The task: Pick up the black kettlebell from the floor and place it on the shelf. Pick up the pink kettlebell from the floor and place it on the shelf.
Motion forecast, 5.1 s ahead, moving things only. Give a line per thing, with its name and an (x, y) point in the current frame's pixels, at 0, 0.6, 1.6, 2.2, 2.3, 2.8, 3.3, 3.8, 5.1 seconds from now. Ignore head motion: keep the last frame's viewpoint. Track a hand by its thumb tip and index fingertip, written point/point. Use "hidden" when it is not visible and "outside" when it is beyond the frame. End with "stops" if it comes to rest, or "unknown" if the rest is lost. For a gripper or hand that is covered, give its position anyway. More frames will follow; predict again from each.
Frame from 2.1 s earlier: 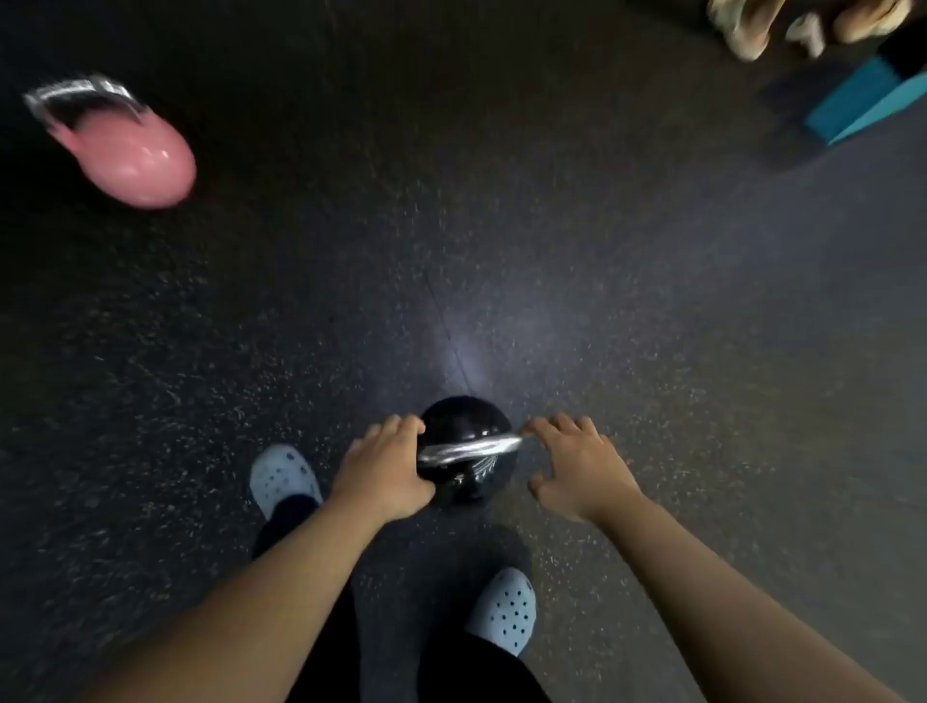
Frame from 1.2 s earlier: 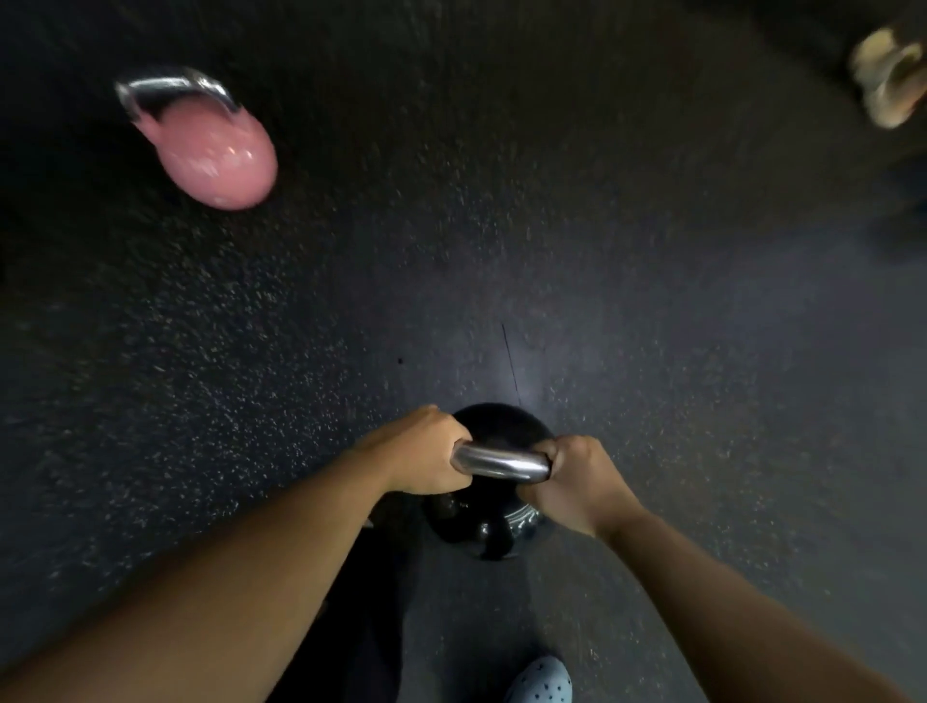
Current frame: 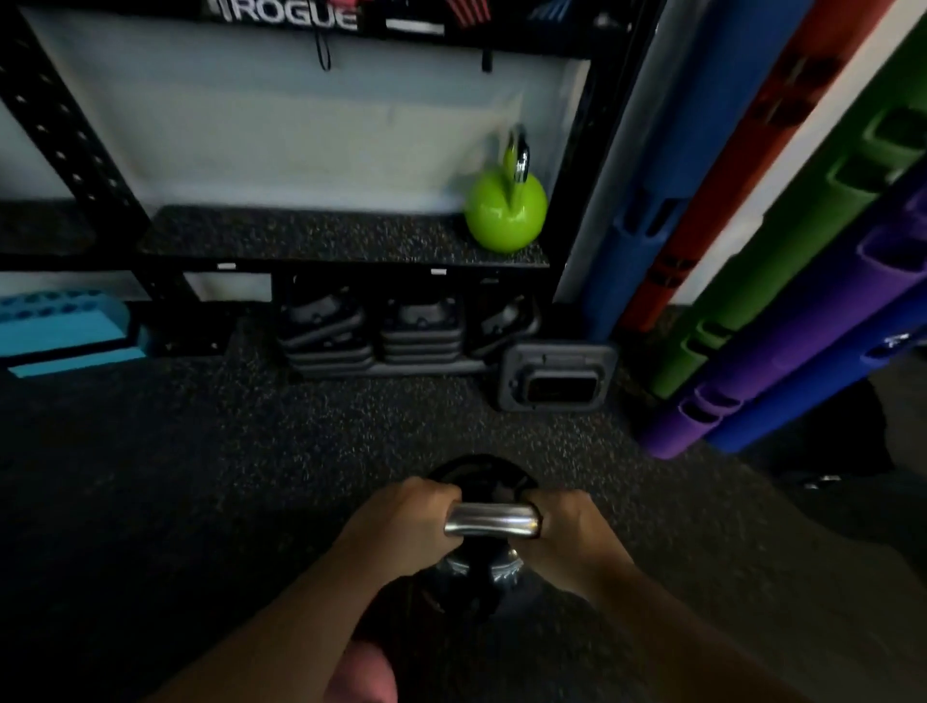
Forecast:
black kettlebell: (481, 536) (412, 291) (409, 215) stops
pink kettlebell: (362, 675) (362, 675) (362, 675) (362, 675) (362, 675) (362, 675) outside (327, 593) (253, 236)
left hand: (454, 517)/(441, 512) (396, 248)/(393, 242) (392, 164)/(387, 153) (310, 247)/(299, 216) (279, 293)/(276, 269) (229, 631)/(247, 595) outside (263, 571)/(261, 570) (179, 157)/(176, 149)
right hand: (510, 515)/(508, 517) (429, 248)/(430, 243) (423, 163)/(428, 160) (340, 221)/(333, 184) (317, 263)/(307, 231) (308, 557)/(294, 536) outside (302, 556)/(316, 548) (210, 159)/(216, 154)

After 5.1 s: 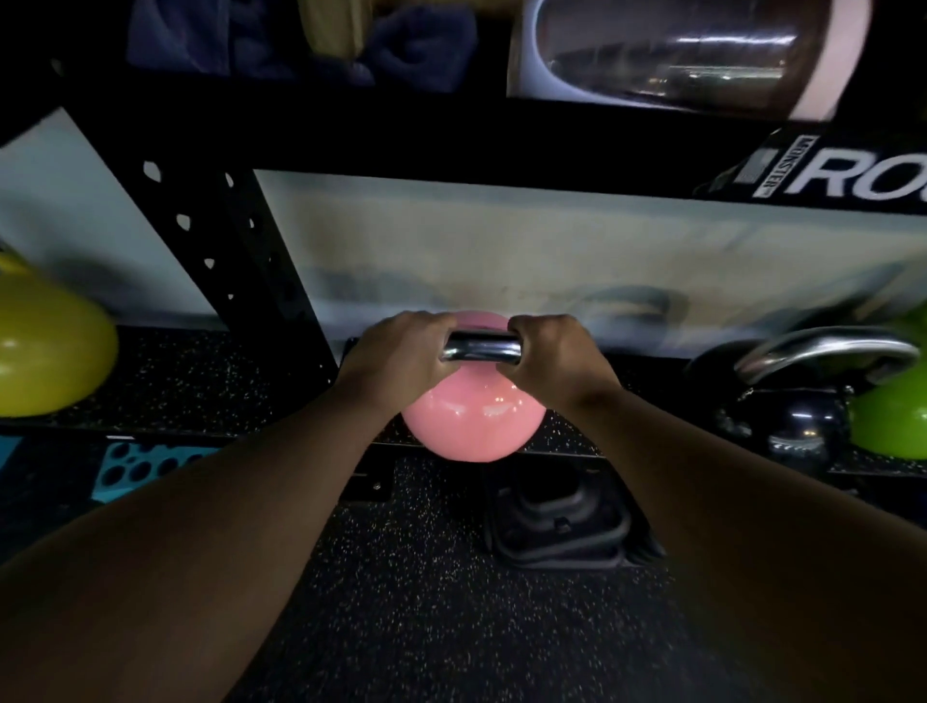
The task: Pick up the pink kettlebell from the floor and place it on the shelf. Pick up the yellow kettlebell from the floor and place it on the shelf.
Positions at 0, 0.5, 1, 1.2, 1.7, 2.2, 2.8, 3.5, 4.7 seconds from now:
pink kettlebell: (474, 391) (474, 372) stops
yellow kettlebell: outside outside outside outside outside outside outside outside (208, 376)
left hand: (457, 358)/(449, 339) (457, 308)/(458, 293) (427, 331)/(423, 270) (326, 421)/(327, 354) outside outside outside outside (51, 318)/(57, 307)
right hand: (504, 357)/(507, 343) (506, 306)/(505, 296) (498, 318)/(476, 245) (414, 361)/(387, 304) outside outside outside outside (93, 322)/(95, 318)

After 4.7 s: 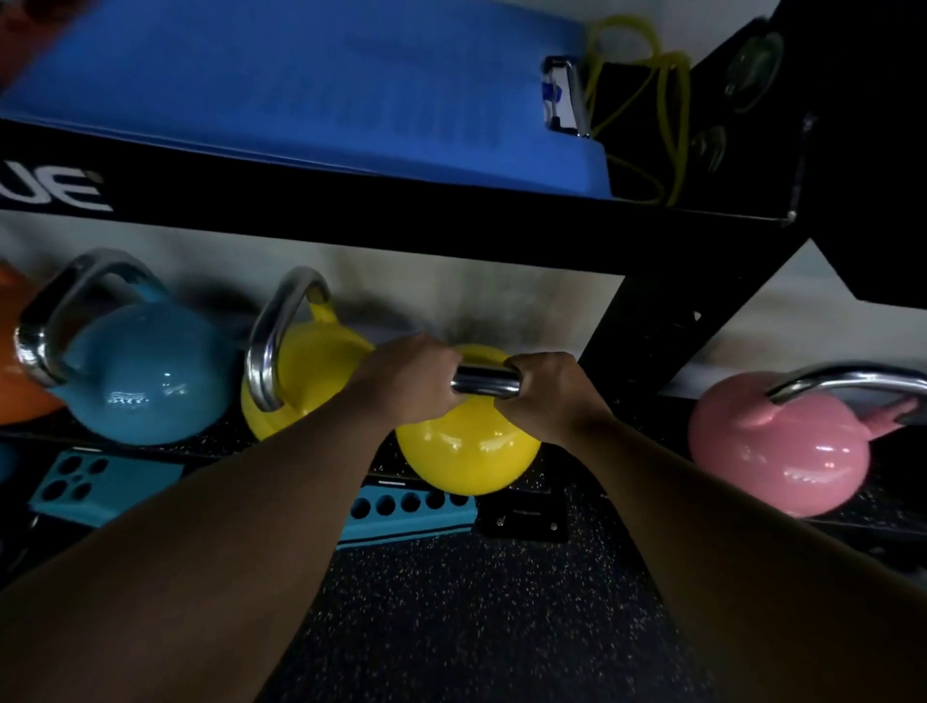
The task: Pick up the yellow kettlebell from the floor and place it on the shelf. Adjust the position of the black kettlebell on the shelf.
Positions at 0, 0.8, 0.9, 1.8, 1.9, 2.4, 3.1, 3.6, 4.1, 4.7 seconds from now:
left hand: (461, 386)/(449, 373) (454, 352)/(440, 307) (456, 365)/(426, 303) outside outside outside outside outside outside outside
right hand: (505, 394)/(498, 387) (500, 354)/(502, 306) (509, 371)/(524, 304) outside outside outside outside outside outside outside

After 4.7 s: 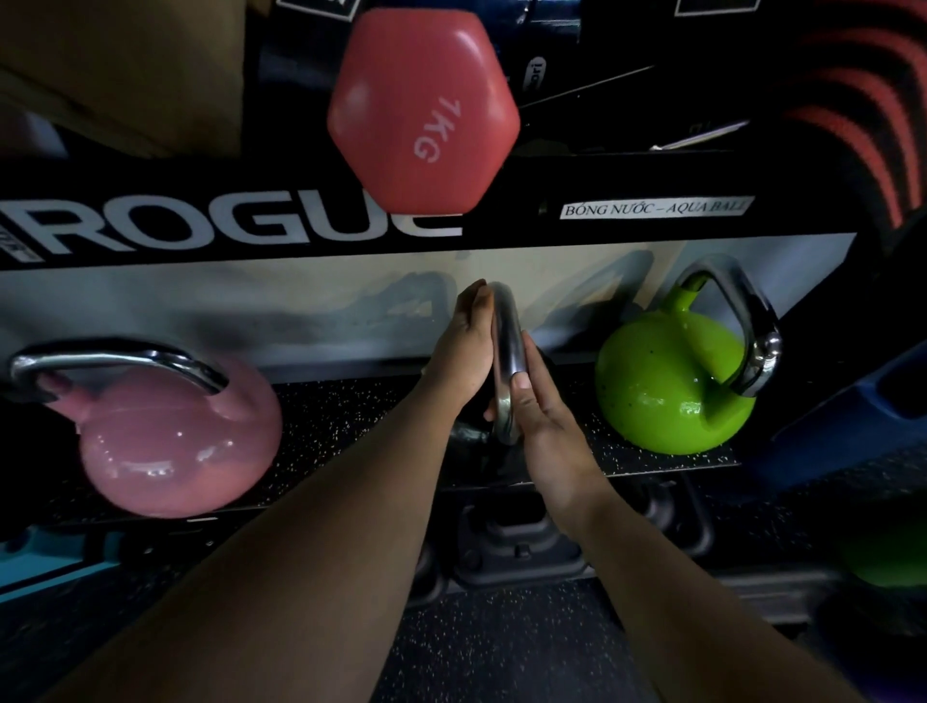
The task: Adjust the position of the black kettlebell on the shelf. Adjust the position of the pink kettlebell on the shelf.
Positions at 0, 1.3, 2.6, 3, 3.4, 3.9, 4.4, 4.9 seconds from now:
black kettlebell: (487, 416) (400, 399) (400, 399) (400, 399) (400, 399) (400, 399) (400, 399) hidden
pink kettlebell: (174, 433) (184, 436) (187, 427) (193, 427) (192, 427) (194, 428) (182, 420) (182, 420)
left hand: (483, 290)/(484, 280) (32, 339)/(19, 336) (65, 303)/(114, 286) (59, 305)/(119, 286) (69, 302)/(127, 287) (69, 305)/(117, 289) outside outside
right hand: (516, 371)/(519, 334) (85, 333)/(132, 355) (60, 370)/(82, 333) (81, 364)/(102, 330) (76, 365)/(96, 330) (68, 369)/(85, 332) (48, 381)/(59, 367) outside

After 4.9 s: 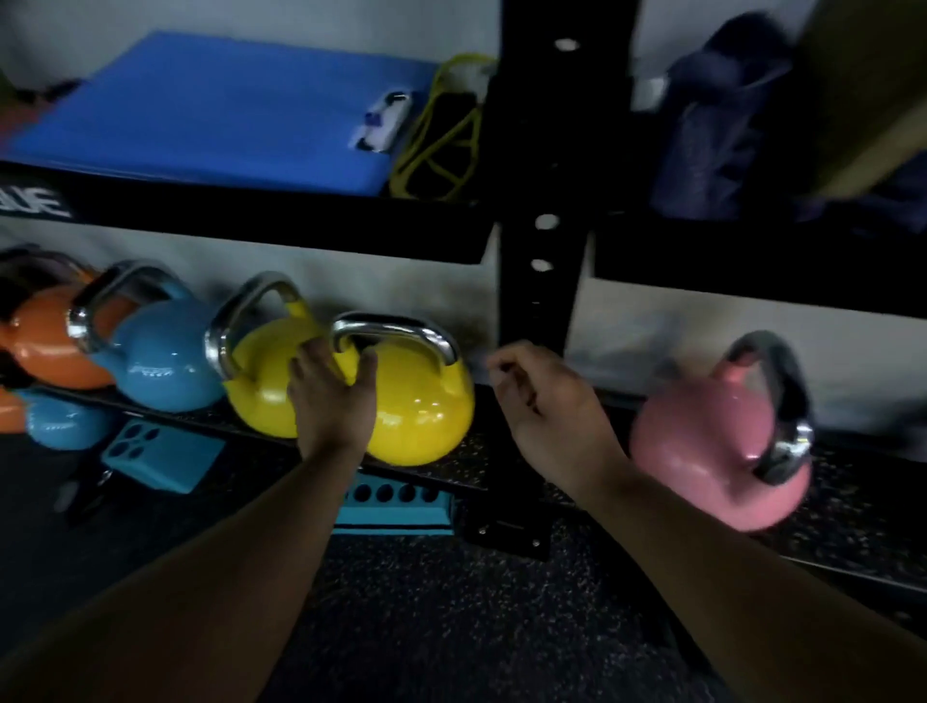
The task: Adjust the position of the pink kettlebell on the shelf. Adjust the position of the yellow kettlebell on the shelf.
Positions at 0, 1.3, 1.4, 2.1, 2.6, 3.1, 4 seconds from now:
left hand: (371, 348)/(331, 338) (374, 305)/(365, 298) (378, 300)/(375, 293) (400, 297)/(424, 303) stops
right hand: (487, 372)/(477, 363) (414, 324)/(405, 341) (408, 329)/(400, 332) (383, 346)/(410, 322) (387, 345)/(410, 323) (392, 334)/(408, 312) (394, 321)/(409, 304)

